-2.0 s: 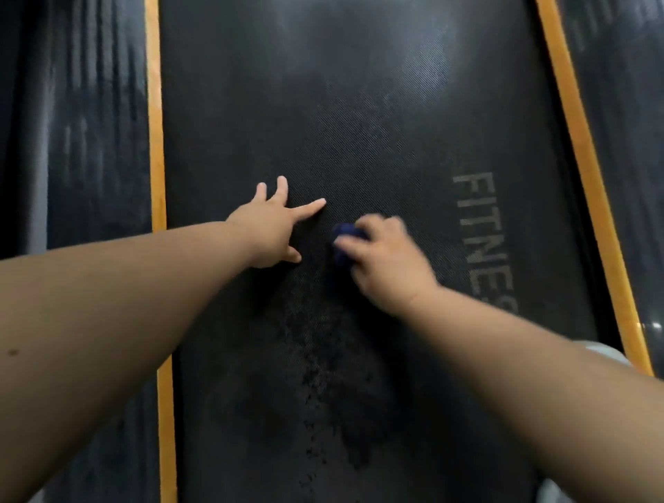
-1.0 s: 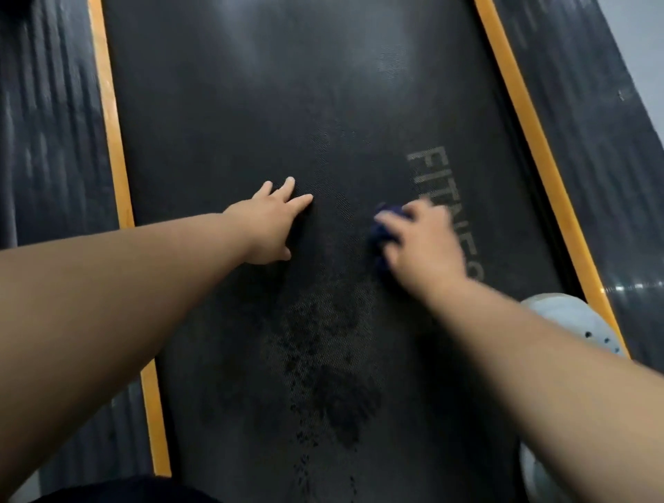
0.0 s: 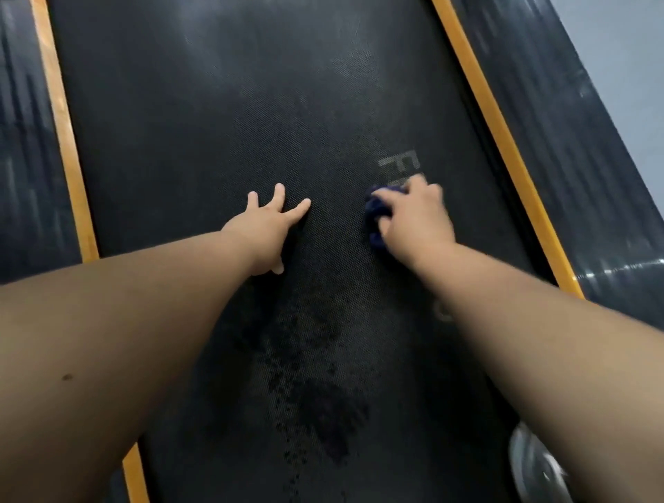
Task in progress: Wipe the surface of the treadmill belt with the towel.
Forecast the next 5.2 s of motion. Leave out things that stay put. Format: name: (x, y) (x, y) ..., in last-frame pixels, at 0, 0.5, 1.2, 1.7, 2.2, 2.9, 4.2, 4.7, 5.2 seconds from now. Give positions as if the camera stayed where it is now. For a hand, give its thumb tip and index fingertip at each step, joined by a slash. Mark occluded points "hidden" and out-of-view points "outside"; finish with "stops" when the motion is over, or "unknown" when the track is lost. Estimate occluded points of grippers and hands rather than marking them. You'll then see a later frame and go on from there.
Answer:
dark blue towel: (380, 215) (391, 213) (325, 266) (397, 244) (414, 234) (445, 237) (506, 279) (518, 299) (500, 288)
left hand: (273, 269)/(305, 198) (274, 268)/(306, 198) (278, 269)/(307, 198) (281, 268)/(310, 198) (350, 309)/(356, 220) (350, 307)/(355, 218) (350, 304)/(354, 218) (395, 321)/(403, 245) (386, 318)/(380, 241)
right hand: (379, 210)/(372, 193) (400, 205)/(400, 195) (321, 279)/(324, 244) (410, 265)/(392, 238) (413, 259)/(405, 238) (444, 255)/(439, 231) (529, 284)/(500, 267) (530, 305)/(512, 283) (516, 285)/(496, 268)

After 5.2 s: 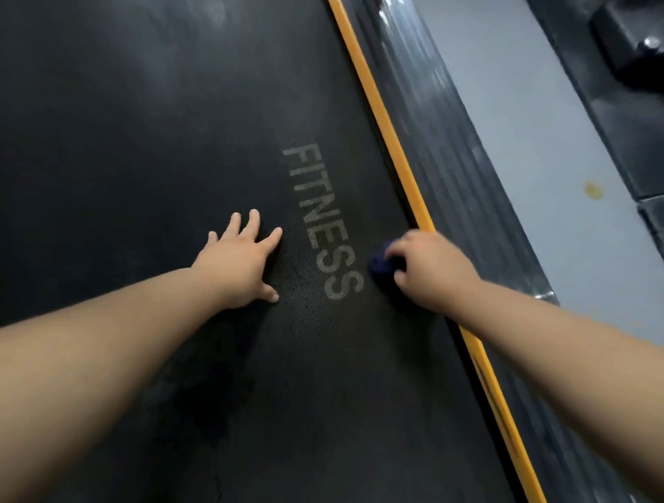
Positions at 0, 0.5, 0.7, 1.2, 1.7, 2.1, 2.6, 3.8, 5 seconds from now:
dark blue towel: (385, 265) (371, 265) (362, 241) (423, 311) (423, 306) (423, 281) (410, 316) (320, 197) (321, 316)
left hand: (281, 295)/(280, 221) (280, 294)/(281, 221) (279, 291)/(280, 218) (416, 337)/(426, 314) (407, 323)/(409, 311) (410, 296)/(410, 287) (390, 330)/(396, 326) (308, 202)/(311, 190) (306, 333)/(315, 327)
right hand: (397, 262)/(382, 248) (384, 267)/(365, 252) (376, 253)/(362, 238) (471, 272)/(464, 245) (461, 271)/(458, 238) (461, 270)/(459, 237) (444, 235)/(437, 206) (386, 263)/(372, 231) (354, 265)/(345, 235)

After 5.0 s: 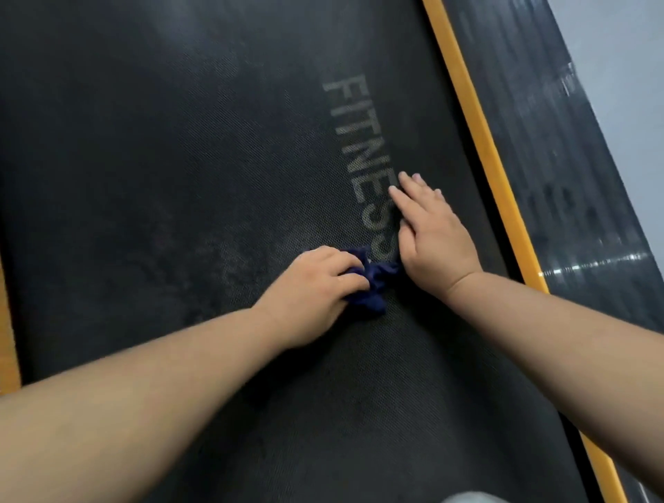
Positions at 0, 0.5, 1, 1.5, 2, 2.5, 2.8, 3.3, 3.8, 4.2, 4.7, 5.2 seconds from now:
dark blue towel: (368, 280) (368, 304) (335, 275) (328, 302) (246, 348) (271, 297) (253, 170) (208, 185) (160, 214) (154, 281) (132, 291) (117, 292)
left hand: (352, 298)/(361, 292) (344, 311)/(354, 306) (320, 271)/(326, 267) (319, 328)/(325, 306) (170, 336)/(140, 283) (172, 340)/(146, 282) (172, 339)/(146, 277) (170, 341)/(123, 279) (138, 352)/(92, 300) (133, 354)/(40, 318) (103, 367)/outside (96, 376)/outside
right hand: (406, 223)/(393, 188) (396, 237)/(380, 201) (389, 224)/(375, 188) (349, 231)/(323, 201) (269, 375)/(230, 349) (277, 316)/(269, 285) (249, 187)/(256, 152) (203, 196)/(196, 162) (155, 216)/(138, 190) (150, 288)/(128, 264) (134, 296)/(121, 274) (109, 299)/(102, 273)

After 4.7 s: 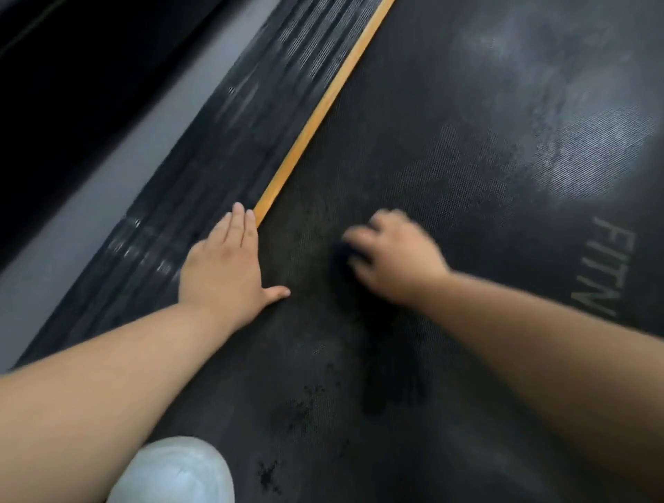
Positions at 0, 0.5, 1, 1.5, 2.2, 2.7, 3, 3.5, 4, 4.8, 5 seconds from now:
dark blue towel: (350, 251) (340, 243) (338, 216) (317, 224) (343, 161) (323, 152) (274, 227) (280, 213) (275, 226) (227, 308) (273, 243)
left hand: (298, 285)/(247, 201) (289, 287)/(245, 199) (267, 274)/(247, 198) (252, 280)/(248, 200) (238, 260)/(252, 200) (224, 273)/(231, 227) (214, 288)/(211, 238) (215, 283)/(208, 234) (213, 294)/(209, 239) (193, 319)/(208, 246) (191, 319)/(209, 244)
right hand: (352, 256)/(351, 233) (336, 244)/(340, 223) (333, 224)/(331, 199) (321, 236)/(302, 215) (339, 169)/(347, 139) (316, 160)/(331, 138) (262, 239)/(270, 210) (280, 219)/(280, 190) (279, 234)/(273, 210) (227, 317)/(224, 286) (276, 251)/(278, 223)

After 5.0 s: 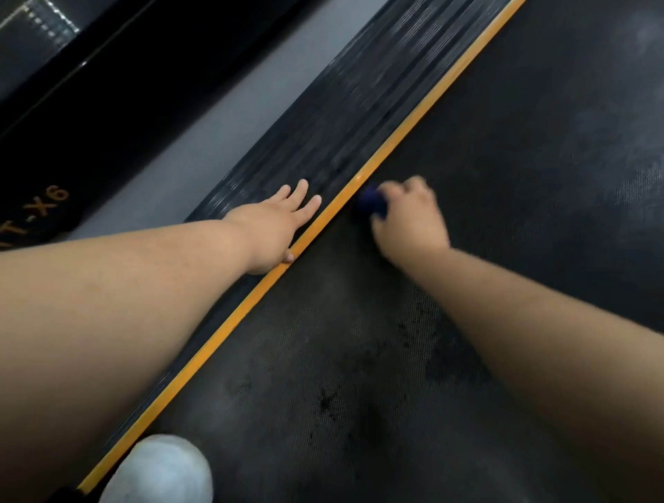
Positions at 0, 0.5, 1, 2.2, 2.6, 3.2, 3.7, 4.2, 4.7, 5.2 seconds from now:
dark blue towel: (373, 202) (337, 233) (321, 252) (334, 251) (301, 288) (395, 250) (413, 274) (433, 319) (420, 367) (459, 390)
left hand: (289, 253)/(317, 191) (291, 255)/(320, 190) (290, 254)/(320, 188) (282, 258)/(315, 204) (285, 261)/(315, 206) (321, 288)/(354, 227) (362, 308)/(406, 240) (379, 304)/(449, 264) (377, 304)/(447, 261) (433, 337)/(517, 288)
right hand: (375, 210)/(382, 185) (348, 239)/(346, 217) (324, 260)/(325, 230) (341, 256)/(344, 234) (301, 300)/(307, 268) (387, 264)/(401, 235) (406, 293)/(420, 263) (424, 332)/(444, 309) (405, 378)/(434, 357) (449, 397)/(479, 383)

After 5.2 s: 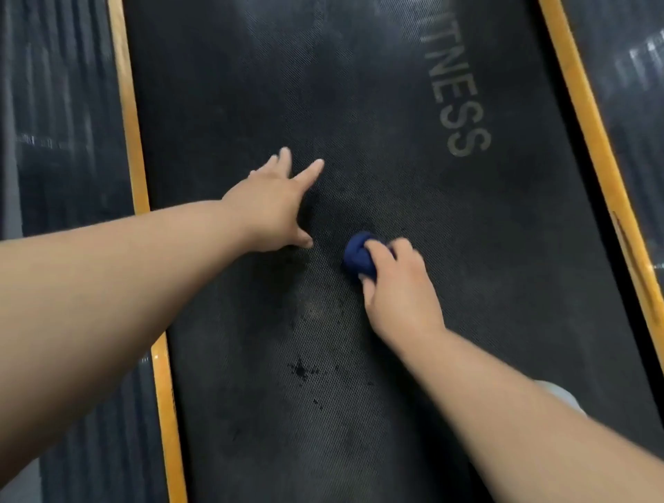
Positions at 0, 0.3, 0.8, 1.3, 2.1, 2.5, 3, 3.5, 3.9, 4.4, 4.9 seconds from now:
dark blue towel: (361, 255) (374, 176) (385, 186) (417, 183) (468, 251) (482, 275) (507, 270) (527, 287) (521, 228) (533, 227) (560, 197)
left hand: (311, 243)/(318, 153) (320, 248)/(348, 157) (333, 254)/(357, 165) (366, 259)/(387, 164) (412, 259)/(439, 159) (412, 258)/(439, 161) (409, 259)/(439, 162) (413, 259)/(439, 163) (414, 258)/(437, 162) (456, 268)/(480, 176) (456, 268)/(482, 177)
right hand: (360, 266)/(367, 236) (376, 185)/(385, 159) (386, 191)/(395, 170) (418, 188)/(429, 167) (463, 257)/(477, 231) (474, 286)/(484, 262) (497, 275)/(509, 252) (518, 291)/(529, 268) (519, 229)/(535, 211) (532, 231)/(546, 212) (554, 204)/(573, 192)

